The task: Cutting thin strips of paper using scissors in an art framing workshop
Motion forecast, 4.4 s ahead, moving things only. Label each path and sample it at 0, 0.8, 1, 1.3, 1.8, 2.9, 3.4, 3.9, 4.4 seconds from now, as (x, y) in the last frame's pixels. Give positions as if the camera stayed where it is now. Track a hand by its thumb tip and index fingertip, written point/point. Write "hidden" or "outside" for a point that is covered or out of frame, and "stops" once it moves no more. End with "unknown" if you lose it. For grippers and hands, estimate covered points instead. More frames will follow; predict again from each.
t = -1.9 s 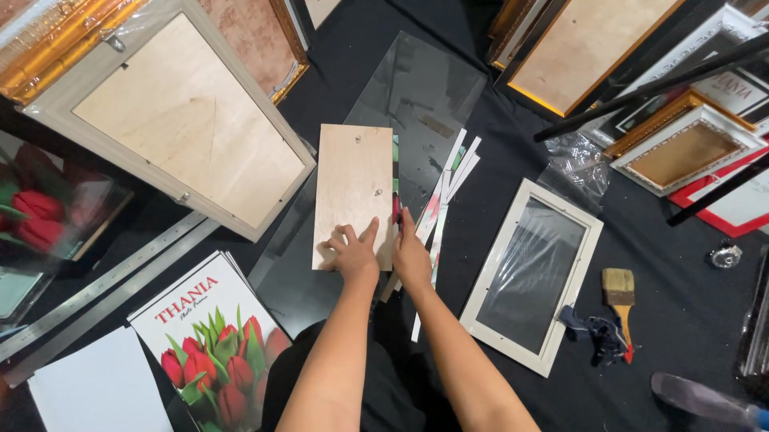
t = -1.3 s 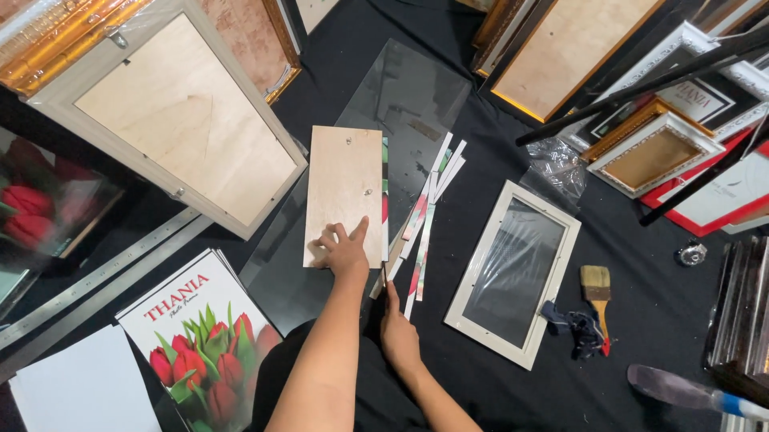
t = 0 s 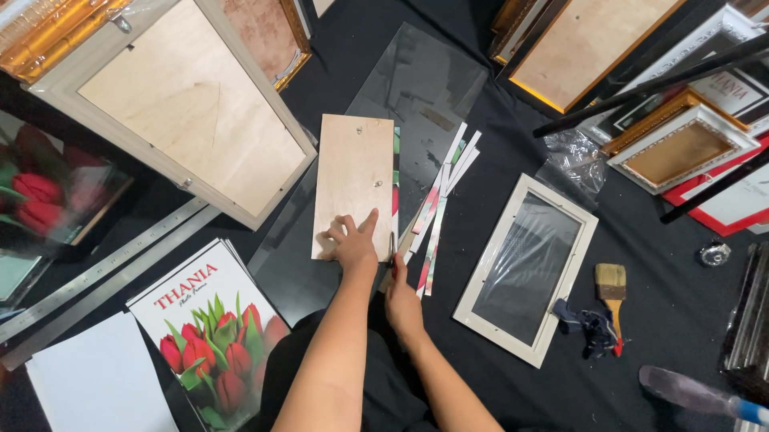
red-handled cutting tool: (393, 257) (391, 244) (391, 276) (413, 245) (409, 212) (391, 258) (395, 257) (393, 287) (392, 256)
right hand: (390, 288)/(396, 254) (388, 270)/(392, 242) (392, 304)/(394, 274) (403, 265)/(416, 237) (399, 228)/(417, 202) (391, 289)/(394, 257) (397, 280)/(399, 251) (397, 316)/(396, 284) (393, 286)/(396, 254)

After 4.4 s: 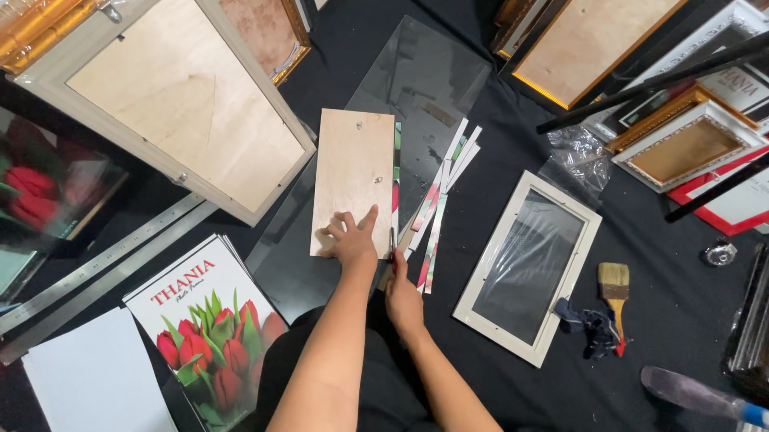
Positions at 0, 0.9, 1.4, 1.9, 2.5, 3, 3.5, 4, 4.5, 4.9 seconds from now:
red-handled cutting tool: (393, 252) (396, 283) (413, 218) (411, 210) (394, 267) (394, 277) (413, 231) (393, 280) (395, 250) (395, 282)
thin green and red printed paper strip: (396, 185) (396, 185) (404, 186) (412, 185) stops
right hand: (393, 282)/(396, 250) (399, 309)/(399, 278) (395, 234)/(417, 208) (407, 235)/(417, 208) (396, 289)/(399, 260) (398, 305)/(399, 272) (397, 248)/(416, 219) (394, 307)/(396, 277) (394, 273)/(397, 246) (394, 305)/(399, 277)

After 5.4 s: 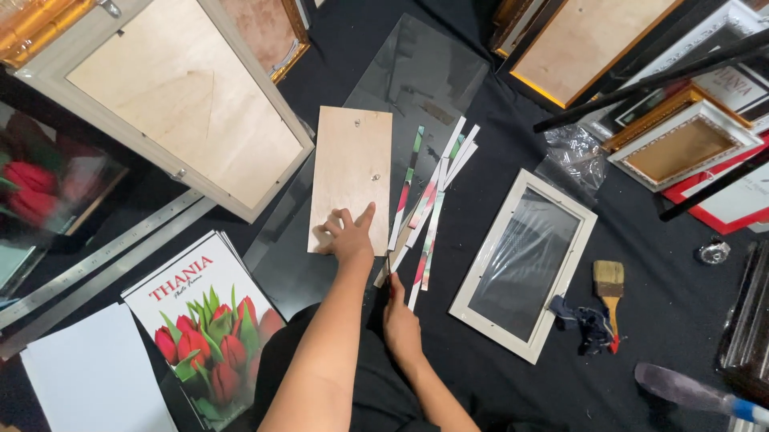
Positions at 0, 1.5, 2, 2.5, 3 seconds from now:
red-handled cutting tool: (390, 278) (390, 213) (413, 193) (390, 190) (426, 240)
left hand: (354, 261)/(370, 204) (355, 258)/(370, 208) (356, 255)/(372, 205) (357, 253)/(371, 206) (350, 243)/(332, 217)
right hand: (393, 305)/(397, 274) (388, 237)/(393, 213) (405, 212)/(415, 188) (391, 215)/(393, 190) (419, 266)/(430, 243)

